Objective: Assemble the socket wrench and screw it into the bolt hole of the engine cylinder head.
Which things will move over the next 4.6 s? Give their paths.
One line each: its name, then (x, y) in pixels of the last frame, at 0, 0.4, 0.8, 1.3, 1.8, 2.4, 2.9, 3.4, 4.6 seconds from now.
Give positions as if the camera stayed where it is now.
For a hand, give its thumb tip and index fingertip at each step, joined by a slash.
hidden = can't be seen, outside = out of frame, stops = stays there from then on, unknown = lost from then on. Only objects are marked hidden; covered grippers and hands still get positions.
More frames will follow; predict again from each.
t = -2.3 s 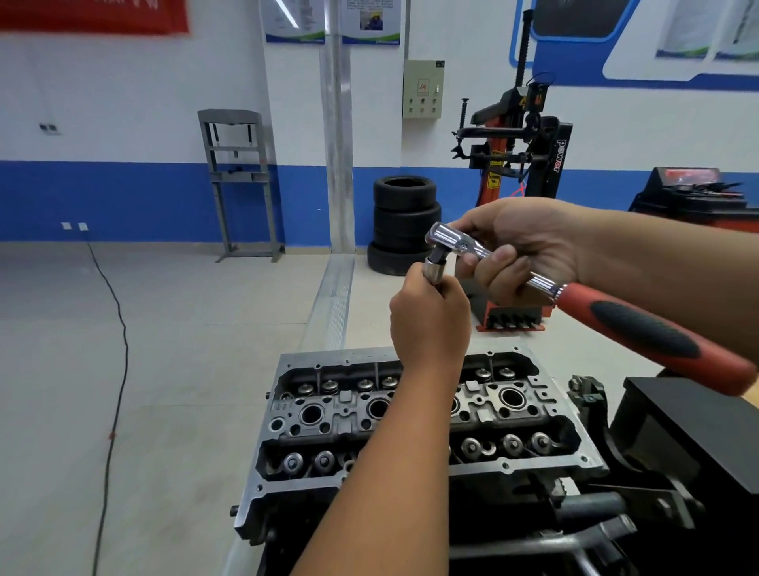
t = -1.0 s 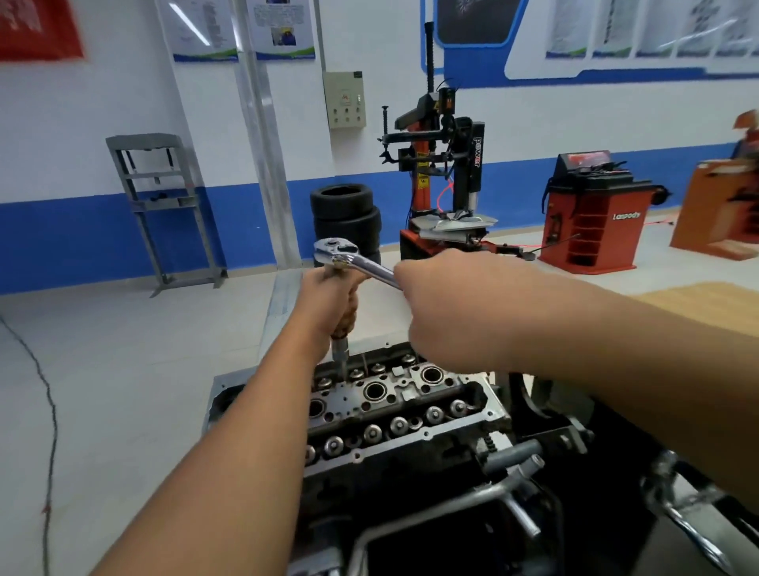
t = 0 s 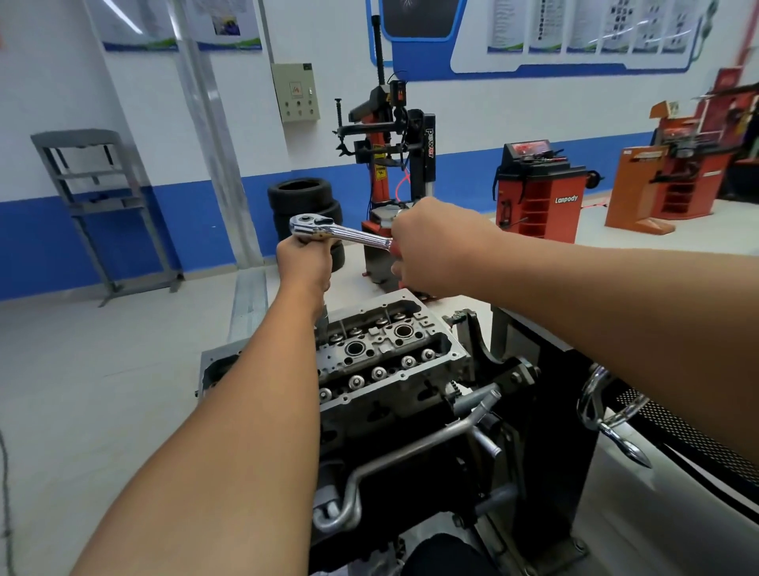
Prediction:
red-handled ratchet wrench: (377, 241) (383, 227) (378, 217) (289, 214) (321, 217) (336, 100) (364, 277) (438, 301) (438, 301)
steel extension bar with socket: (317, 291) (318, 290) (315, 286) (285, 262) (300, 247) (306, 280) stops
left hand: (329, 238)/(329, 238) (333, 236)/(330, 237) (327, 239)/(327, 241) (305, 248)/(307, 271) (320, 242)/(322, 256) (305, 233)/(310, 251) (318, 268)/(304, 270) (317, 290)/(312, 276) (309, 296)/(314, 287)
right hand: (401, 251)/(414, 256) (402, 227)/(425, 235) (402, 215)/(416, 215) (278, 207)/(296, 211) (320, 236)/(300, 210) (363, 127)/(352, 115) (361, 290)/(339, 272) (306, 256)/(305, 265) (295, 238)/(291, 253)

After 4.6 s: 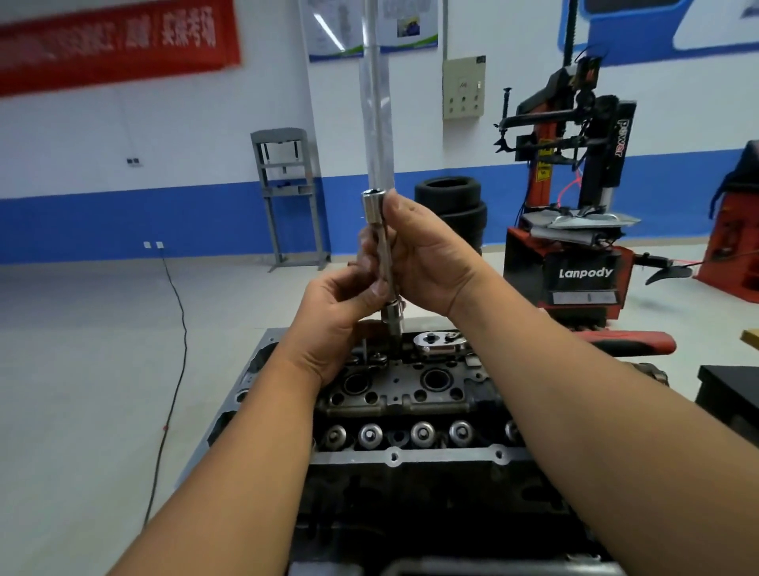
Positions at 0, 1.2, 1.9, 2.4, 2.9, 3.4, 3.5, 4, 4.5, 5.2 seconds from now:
left hand: (386, 287)/(395, 277) (386, 275)/(395, 277) (383, 284)/(395, 274) (388, 282)/(391, 274) (386, 275)/(396, 273) (381, 269)/(394, 269) (376, 270)/(398, 277) (382, 273)/(402, 281) (386, 283)/(398, 275) (382, 278)/(400, 271)
right hand: (374, 197)/(370, 222) (366, 199)/(354, 225) (365, 198)/(355, 223) (367, 203)/(356, 217) (359, 211)/(352, 233) (357, 228)/(353, 244) (359, 223)/(354, 241) (363, 243)/(358, 242) (360, 217)/(352, 224) (381, 191)/(357, 220)

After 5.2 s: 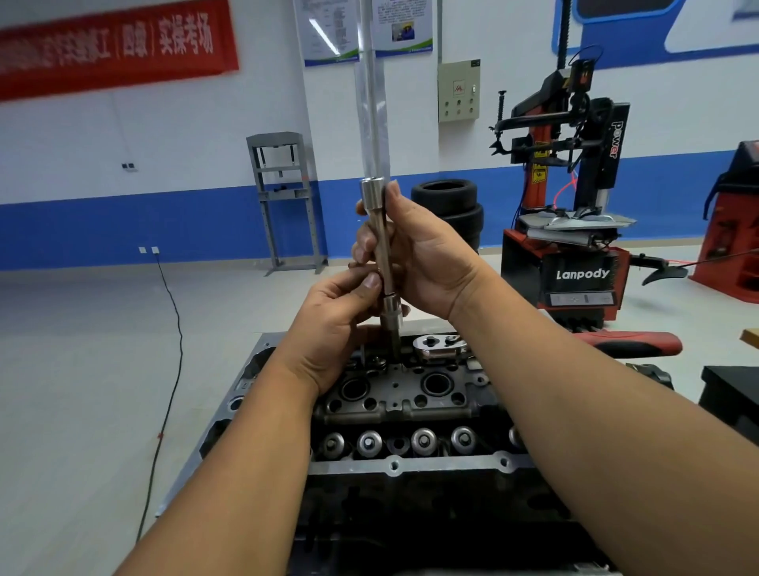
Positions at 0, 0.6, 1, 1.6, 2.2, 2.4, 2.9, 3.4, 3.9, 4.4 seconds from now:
left hand: (381, 278)/(399, 271) (395, 287)/(395, 273) (393, 284)/(397, 276) (380, 274)/(395, 274) (393, 277)/(401, 268) (383, 277)/(400, 279) (387, 271)/(394, 274) (382, 268)/(391, 276) (382, 273)/(391, 270) (391, 285)/(393, 274)
right hand: (379, 189)/(354, 219) (368, 206)/(348, 225) (366, 208)/(345, 228) (364, 214)/(359, 232) (374, 215)/(368, 226) (371, 203)/(356, 229) (364, 219)/(348, 241) (347, 245)/(345, 258) (358, 240)/(359, 252) (366, 233)/(361, 249)

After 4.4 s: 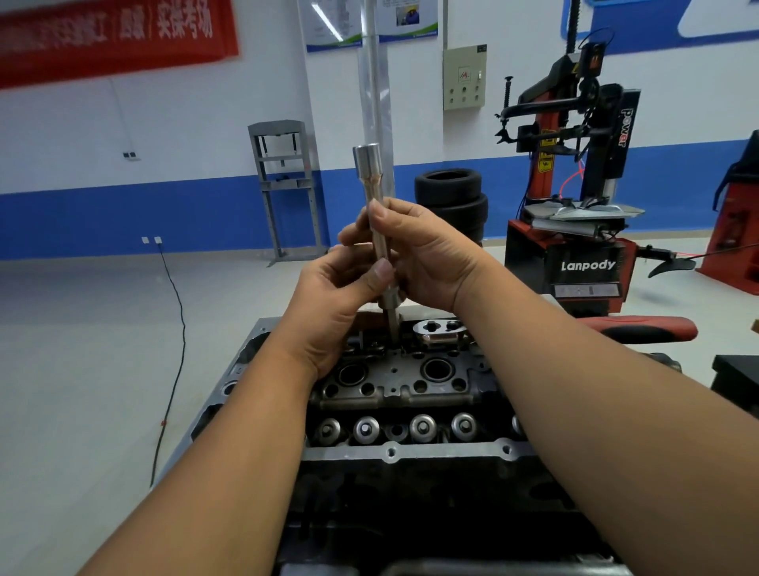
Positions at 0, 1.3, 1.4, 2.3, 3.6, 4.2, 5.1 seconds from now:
right hand: (364, 211)/(358, 227) (368, 204)/(356, 224) (370, 206)/(356, 226) (364, 207)/(351, 227) (375, 203)/(357, 216) (376, 194)/(359, 218) (373, 188)/(360, 220)

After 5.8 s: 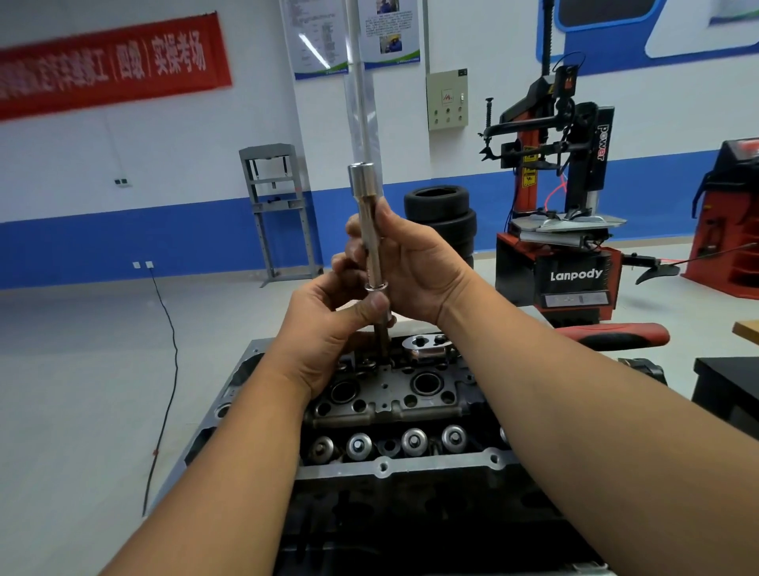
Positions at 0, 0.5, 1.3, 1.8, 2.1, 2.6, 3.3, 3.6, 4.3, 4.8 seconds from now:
left hand: (387, 303)/(382, 288) (391, 299)/(386, 280) (371, 284)/(389, 288) (379, 280)/(390, 290) (368, 278)/(391, 290) (367, 279)/(386, 290) (373, 279)/(390, 287) (387, 294)/(387, 281) (373, 283)/(390, 291) (386, 293)/(389, 293)
right hand: (358, 203)/(345, 240) (356, 212)/(351, 240) (365, 211)/(343, 241) (358, 210)/(341, 241) (363, 214)/(342, 243) (358, 214)/(340, 240) (357, 221)/(346, 240) (354, 225)/(350, 240) (361, 214)/(343, 243) (358, 214)/(345, 239)

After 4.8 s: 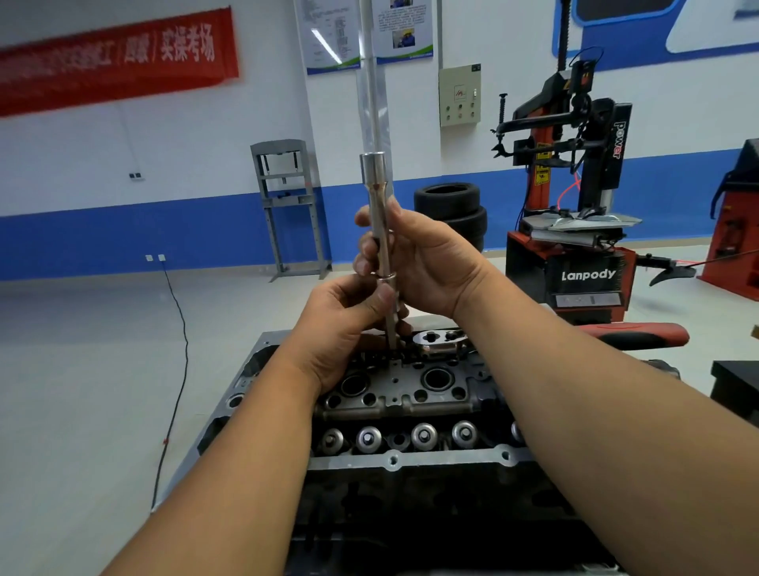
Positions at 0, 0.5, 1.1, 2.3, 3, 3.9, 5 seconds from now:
left hand: (398, 287)/(401, 287) (400, 284)/(403, 288) (388, 273)/(402, 288) (388, 271)/(403, 287) (387, 284)/(393, 283) stops

